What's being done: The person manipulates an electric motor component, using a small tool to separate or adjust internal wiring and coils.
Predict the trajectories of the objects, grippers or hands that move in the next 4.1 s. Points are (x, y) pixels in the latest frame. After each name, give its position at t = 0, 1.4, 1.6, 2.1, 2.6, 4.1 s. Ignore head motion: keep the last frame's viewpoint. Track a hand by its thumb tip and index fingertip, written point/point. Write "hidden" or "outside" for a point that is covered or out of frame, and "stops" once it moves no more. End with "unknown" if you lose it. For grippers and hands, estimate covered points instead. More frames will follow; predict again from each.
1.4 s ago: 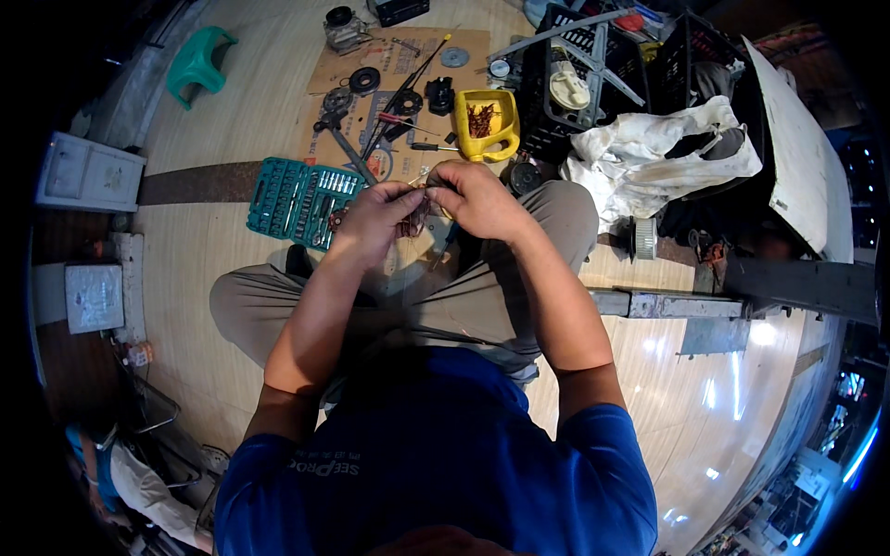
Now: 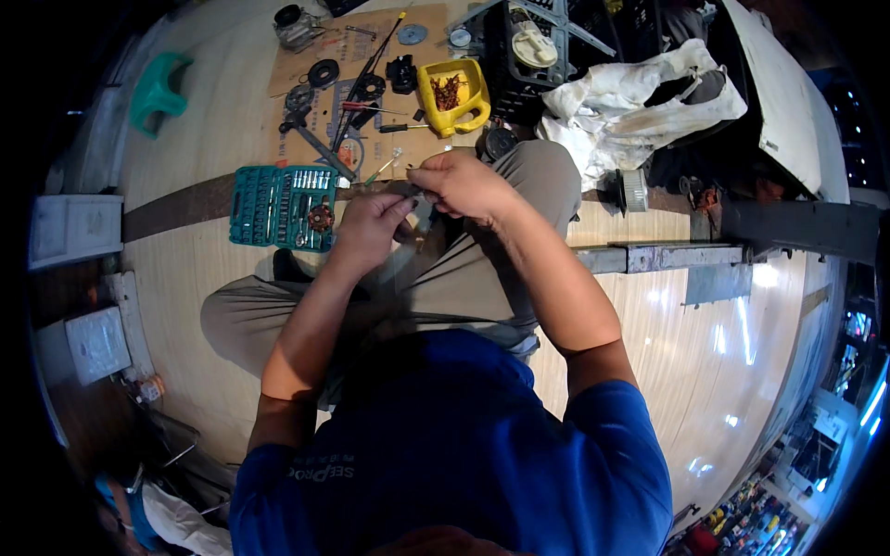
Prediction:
bundle of copper wire: (419, 203) (428, 195) (427, 176) (389, 234) (389, 217) (431, 282)
left hand: (411, 206)/(415, 206) (421, 201)/(426, 206) (414, 160)/(429, 164) (362, 218)/(387, 228) (372, 203)/(390, 198) (421, 273)/(428, 278)
right hand: (409, 175)/(423, 194) (444, 196)/(447, 192) (449, 190)/(445, 191) (427, 252)/(430, 242) (409, 256)/(411, 248) (471, 262)/(474, 256)

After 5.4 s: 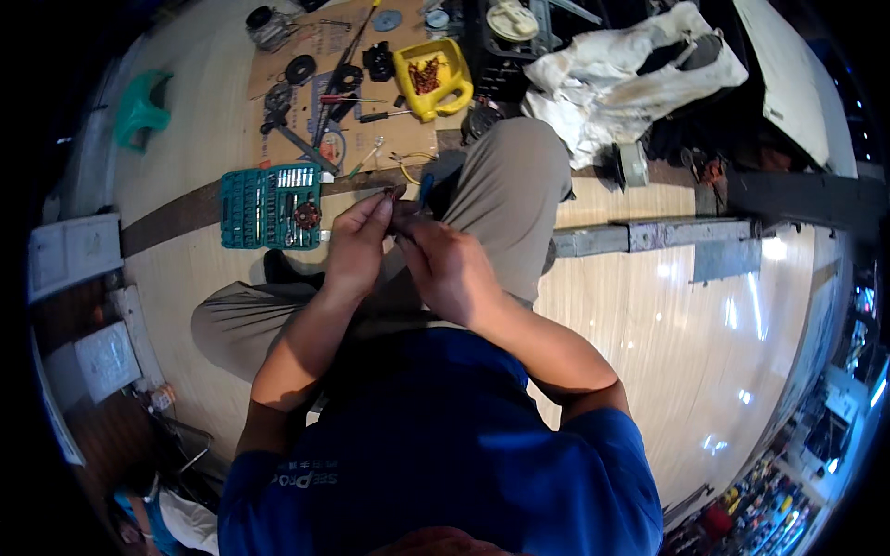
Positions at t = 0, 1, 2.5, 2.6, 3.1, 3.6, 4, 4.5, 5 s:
bundle of copper wire: (395, 203) (337, 203) (310, 192) (302, 178) (326, 179) (286, 166) (288, 165) (297, 166) (313, 176)
left hand: (388, 199)/(404, 195) (324, 195)/(342, 183) (300, 178)/(317, 182) (308, 183)/(310, 182) (333, 187)/(337, 186) (287, 179)/(301, 197) (291, 180)/(301, 181) (303, 180)/(300, 179) (320, 200)/(326, 209)
right hand: (410, 246)/(407, 231) (358, 223)/(367, 221) (305, 168)/(313, 167) (306, 167)/(315, 167) (321, 164)/(328, 172) (289, 163)/(279, 165) (283, 150)/(278, 158) (295, 142)/(299, 152) (304, 162)/(303, 167)

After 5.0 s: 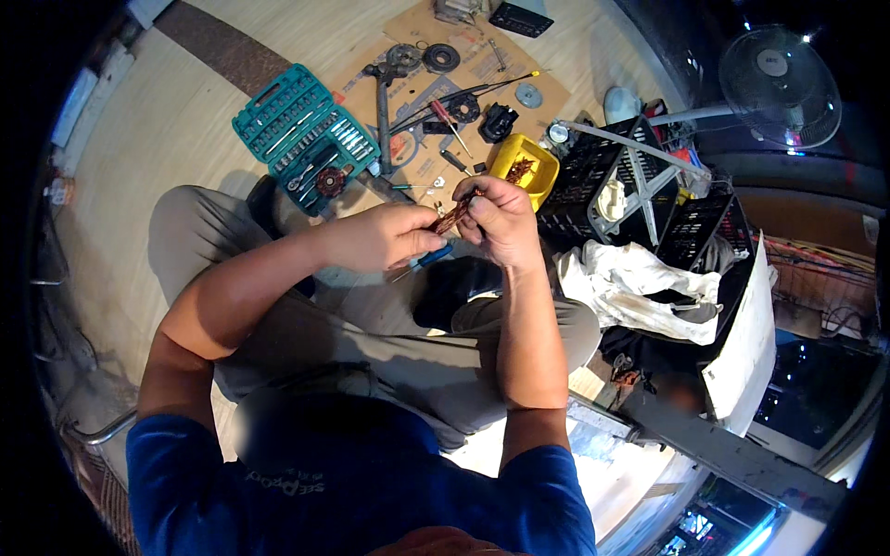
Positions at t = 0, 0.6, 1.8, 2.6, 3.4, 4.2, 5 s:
bundle of copper wire: (455, 214) (449, 196) (437, 185) (440, 189) (444, 195) (414, 191) (416, 201)
left hand: (438, 238)/(429, 247) (440, 212)/(427, 216) (431, 195)/(423, 198) (429, 198)/(428, 213) (432, 203)/(435, 227) (419, 194)/(412, 197) (415, 193)/(413, 217)
right hand: (469, 200)/(454, 196) (469, 174)/(459, 174) (449, 170)/(440, 181) (457, 170)/(446, 184) (459, 177)/(450, 192) (425, 182)/(423, 186) (423, 185)/(424, 198)

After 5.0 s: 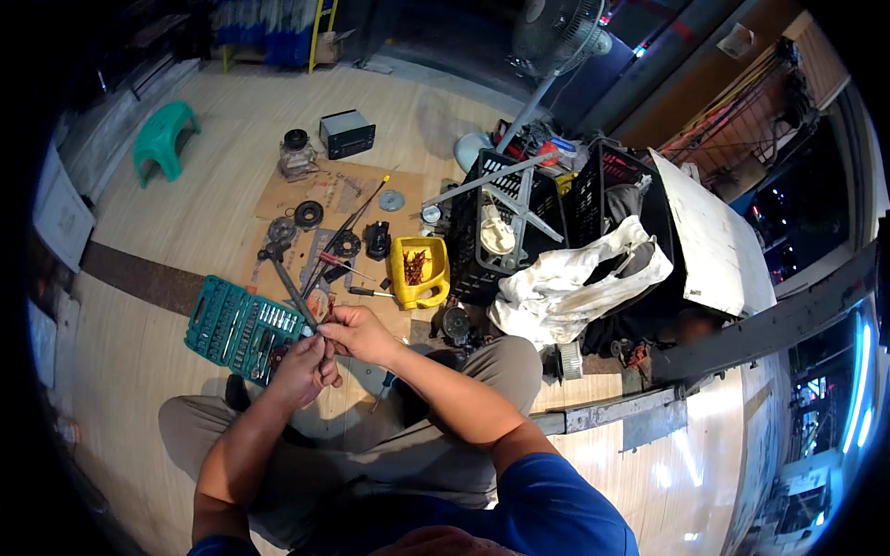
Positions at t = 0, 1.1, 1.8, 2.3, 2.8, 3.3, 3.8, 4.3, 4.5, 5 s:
bundle of copper wire: (323, 342) (337, 327) (334, 327) (332, 330) (288, 310) (286, 312) (287, 308) (306, 352) (317, 361) (326, 341)
left hand: (318, 337)/(328, 354) (335, 341)/(341, 351) (333, 338)/(339, 349) (333, 343)/(344, 345) (297, 321)/(311, 311) (291, 325)/(304, 315) (271, 311)/(272, 298) (304, 354)/(309, 354) (310, 364)/(316, 368) (324, 361)/(325, 360)
right hand: (320, 328)/(327, 337) (338, 306)/(335, 315) (332, 307)/(331, 318) (332, 307)/(329, 320) (313, 339)/(307, 344) (309, 337)/(308, 344) (305, 332)/(309, 335) (325, 361)/(330, 359) (330, 365)/(333, 362) (339, 342)/(338, 336)

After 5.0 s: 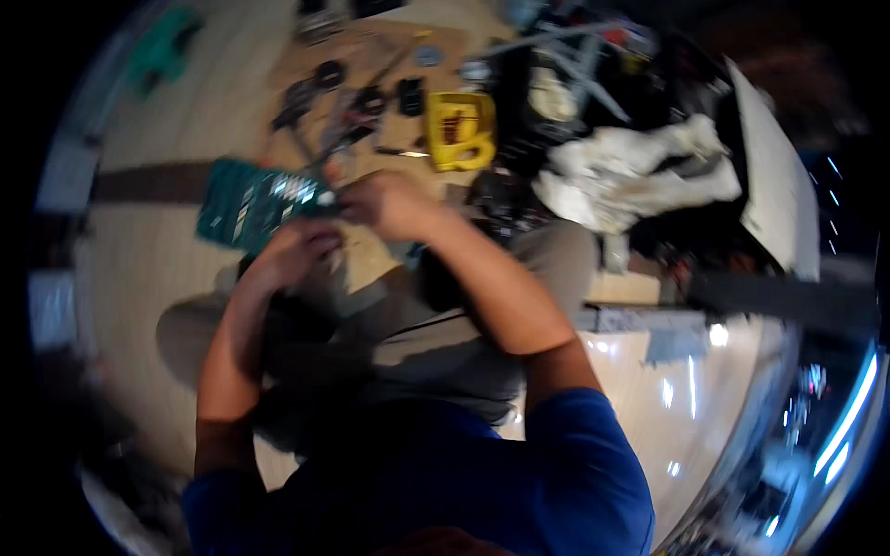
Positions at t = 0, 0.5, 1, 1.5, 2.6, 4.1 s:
bundle of copper wire: (334, 218) (328, 214) (332, 219) (320, 201) (322, 204) (330, 200)
left hand: (332, 243)/(334, 240) (316, 217)/(322, 213) (329, 236)/(331, 231) (314, 210)/(314, 208) (319, 214)/(330, 224) (330, 214)/(336, 223)
right hand: (349, 217)/(349, 209) (344, 222)/(347, 214) (340, 219)/(339, 214) (327, 211)/(325, 205) (327, 197)/(327, 199) (331, 196)/(335, 200)

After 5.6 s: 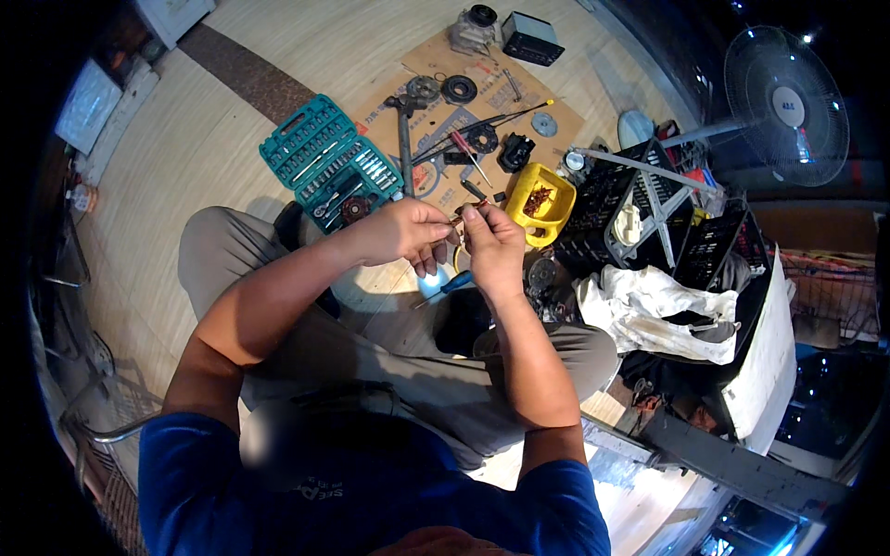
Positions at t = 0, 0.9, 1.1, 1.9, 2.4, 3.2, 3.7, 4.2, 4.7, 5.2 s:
bundle of copper wire: (464, 213) (463, 208) (464, 207) (470, 210) (466, 210) (470, 211) (461, 207) (448, 220) (448, 201) (455, 203)
left hand: (449, 230)/(450, 242) (442, 220)/(441, 213) (446, 221)/(442, 222) (451, 228)/(451, 247) (448, 230)/(445, 231) (442, 221)/(440, 215) (439, 223)/(433, 224) (430, 227)/(445, 217) (429, 215)/(432, 206) (430, 210)/(424, 203)
right hand: (465, 212)/(460, 223) (463, 210)/(457, 224) (466, 210)/(458, 222) (469, 212)/(459, 226) (460, 211)/(458, 229) (459, 213)/(449, 220) (455, 213)/(446, 221) (425, 243)/(425, 243) (450, 214)/(448, 215) (457, 213)/(447, 209)

